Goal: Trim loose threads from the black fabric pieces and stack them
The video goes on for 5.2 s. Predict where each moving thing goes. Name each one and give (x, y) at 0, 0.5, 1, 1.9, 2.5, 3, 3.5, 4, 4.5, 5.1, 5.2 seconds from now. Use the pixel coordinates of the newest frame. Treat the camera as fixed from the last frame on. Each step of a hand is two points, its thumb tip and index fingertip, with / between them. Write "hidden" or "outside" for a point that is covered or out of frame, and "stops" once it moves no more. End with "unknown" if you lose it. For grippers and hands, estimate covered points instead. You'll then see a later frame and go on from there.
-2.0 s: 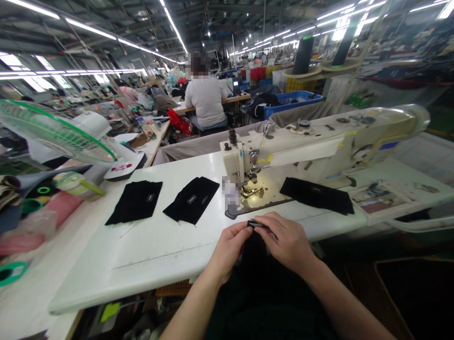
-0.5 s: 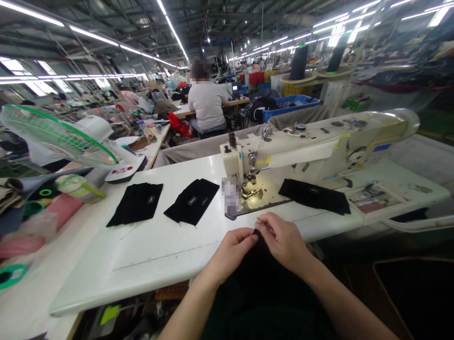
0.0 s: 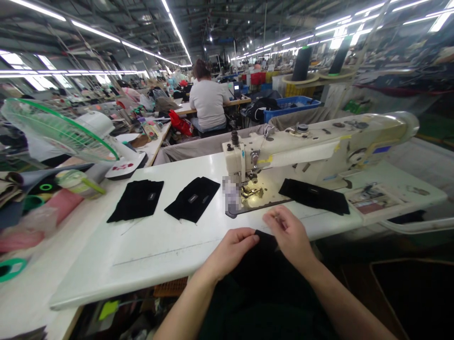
black fabric piece with label: (258, 259) (257, 252) (262, 251) (267, 230) (260, 258) (258, 246) (253, 242) (254, 233) (245, 230) (245, 229) (244, 226)
small metal thread snips: (279, 222) (271, 222) (287, 216) (281, 231) (266, 231) (291, 211) (283, 214) (274, 217) (278, 219) stops
left hand: (262, 236)/(260, 249) (253, 223)/(256, 221) (247, 216)/(249, 220) (263, 223)/(268, 223) (259, 237)/(262, 248) (253, 227)/(253, 232) (241, 222)/(242, 223) (256, 228)/(254, 222) (242, 220)/(245, 212) (249, 224)/(247, 213) (256, 232)/(248, 217)
right hand: (267, 214)/(268, 224) (256, 224)/(258, 228) (271, 214)/(275, 222) (268, 226)/(259, 224) (263, 230)/(260, 233) (276, 210)/(274, 215) (270, 210)/(266, 219) (262, 215)/(262, 223) (260, 225)/(263, 225) (265, 218)/(267, 227) (265, 217)/(267, 226)

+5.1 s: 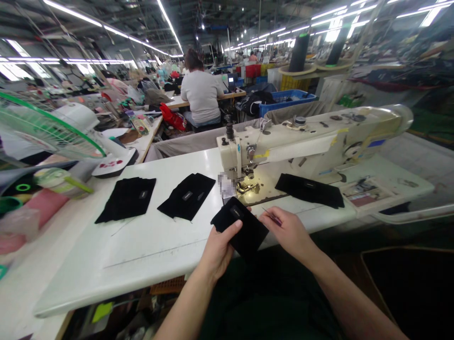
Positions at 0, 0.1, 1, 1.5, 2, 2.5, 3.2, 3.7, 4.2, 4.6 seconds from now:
black fabric piece with label: (241, 227) (240, 223) (236, 221) (238, 222) (233, 221) (235, 223) (236, 226) (231, 227) stops
small metal thread snips: (274, 218) (275, 217) (267, 219) (275, 211) (266, 219) (265, 222) (266, 224) (259, 222) stops
left hand: (245, 222)/(243, 210) (252, 229)/(244, 214) (257, 227)/(246, 216) (255, 227)/(246, 215) (245, 219)/(237, 210) (246, 219)/(241, 210) (245, 218)/(242, 215) (235, 211)/(233, 208) (235, 210)/(231, 206) (243, 215)/(233, 208)
right hand: (262, 215)/(264, 224) (262, 214)/(264, 223) (254, 219)/(263, 227) (262, 209)/(268, 222) (261, 221)/(258, 215) (259, 223)/(258, 218) (252, 225)/(258, 233) (256, 223)/(252, 215) (254, 221)/(251, 213) (256, 219)/(254, 211)

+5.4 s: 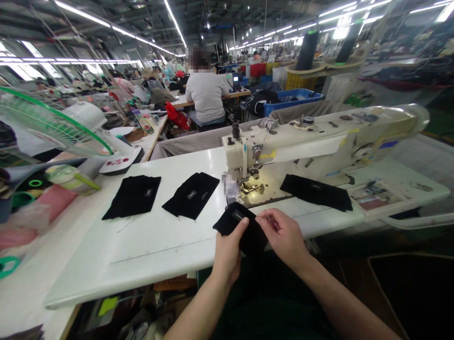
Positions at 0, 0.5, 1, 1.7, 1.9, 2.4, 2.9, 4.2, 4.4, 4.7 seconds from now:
black fabric piece with label: (243, 227) (252, 236) (254, 235) (249, 239) (252, 241) (249, 243) (250, 243) (248, 239) stops
small metal thread snips: (271, 222) (380, 188) (358, 195) (273, 206) (268, 208) (271, 213) (270, 211) (256, 215) stops
left hand: (248, 218)/(242, 213) (258, 250)/(254, 245) (256, 235)/(255, 232) (240, 224)/(249, 223) (254, 223)/(251, 216) (253, 219)/(252, 217) (251, 215)/(249, 216) (247, 213)/(246, 209) (250, 216)/(249, 211) (246, 213)/(245, 208)
right hand: (259, 218)/(259, 223) (355, 178)/(353, 180) (341, 188)/(335, 186) (260, 209)/(265, 216) (255, 211)/(261, 218) (258, 213)/(259, 217) (258, 207)/(257, 211) (252, 216)/(249, 208) stops

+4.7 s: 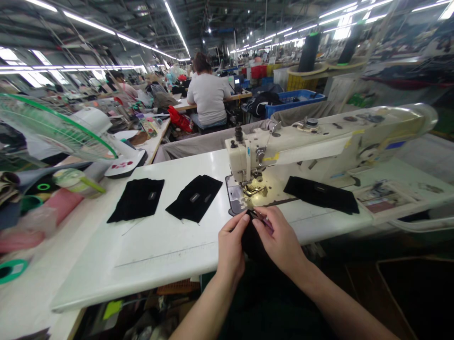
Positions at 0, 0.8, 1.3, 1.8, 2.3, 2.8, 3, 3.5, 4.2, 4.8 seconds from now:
black fabric piece with label: (253, 242) (254, 240) (255, 239) (258, 240) (261, 246) (253, 246) (253, 246) (253, 247) (253, 247) (256, 244)
small metal thread snips: (262, 219) (260, 216) (262, 216) (272, 211) (276, 212) (295, 203) (270, 220) (269, 217) (267, 221) (282, 214)
left hand: (250, 216)/(250, 211) (251, 216)/(250, 211) (253, 219)/(253, 212) (251, 218)/(251, 214) (259, 223)/(258, 224) (247, 219)/(248, 217) (249, 218)/(249, 216) (251, 221)/(252, 219) (252, 219)/(251, 221) (248, 214)/(246, 219)
right hand: (257, 219)/(254, 210) (258, 218)/(254, 209) (259, 218)/(254, 209) (264, 211)/(263, 202) (263, 208)/(264, 215) (288, 204)/(288, 201) (265, 220)/(261, 213) (265, 216)/(259, 212) (256, 216)/(257, 222) (267, 210)/(267, 215)

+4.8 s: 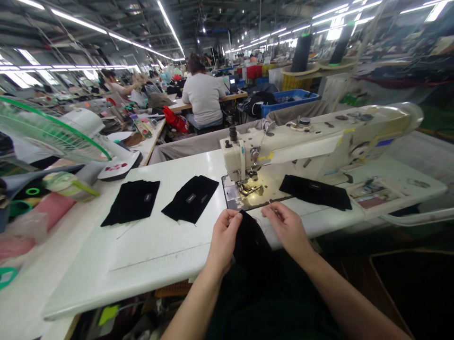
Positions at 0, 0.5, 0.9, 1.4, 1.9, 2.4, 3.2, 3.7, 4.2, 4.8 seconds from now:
black fabric piece with label: (252, 244) (252, 242) (253, 241) (246, 230) (249, 232) (249, 232) (247, 228) stops
small metal thread snips: (277, 212) (272, 223) (274, 222) (273, 214) (280, 213) (276, 219) (286, 209) (284, 211) (284, 213) (284, 216)
left hand: (243, 213)/(241, 219) (241, 212)/(239, 218) (238, 211)/(236, 217) (223, 209)/(245, 212) (240, 213)/(247, 210) (240, 215)/(247, 212) (235, 213)/(244, 212) (239, 215)/(246, 214) (237, 215)/(246, 214) (235, 213)/(244, 212)
right hand: (262, 209)/(262, 214) (258, 217)/(258, 222) (260, 214)/(261, 222) (258, 214)/(261, 222) (267, 207)/(265, 217) (260, 213)/(262, 218) (274, 204)/(272, 215) (273, 204)/(272, 211) (274, 207)/(272, 213) (269, 210)/(268, 217)

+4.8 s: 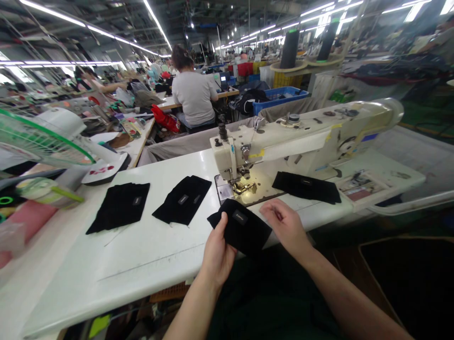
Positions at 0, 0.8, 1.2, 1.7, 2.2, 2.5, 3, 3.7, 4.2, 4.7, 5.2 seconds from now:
black fabric piece with label: (241, 227) (242, 227) (239, 227) (240, 227) (244, 227) (240, 227) (238, 224) (245, 230) (249, 228) (259, 228) (252, 241)
small metal thread snips: (277, 213) (273, 216) (270, 218) (270, 218) (272, 218) (272, 218) (279, 216) (271, 221) (286, 212) (284, 211) (268, 218)
left hand: (228, 213)/(238, 211) (230, 215)/(239, 214) (228, 213)/(237, 211) (228, 213)/(237, 210) (235, 221)/(238, 213) (232, 221)/(238, 213) (229, 221)/(232, 211) (240, 226)/(243, 219) (231, 220)/(242, 224) (261, 239)/(255, 216) (246, 225)/(249, 210)
right hand: (262, 208)/(262, 215) (265, 209)/(263, 215) (260, 213)/(262, 220) (256, 216)/(259, 218) unknown

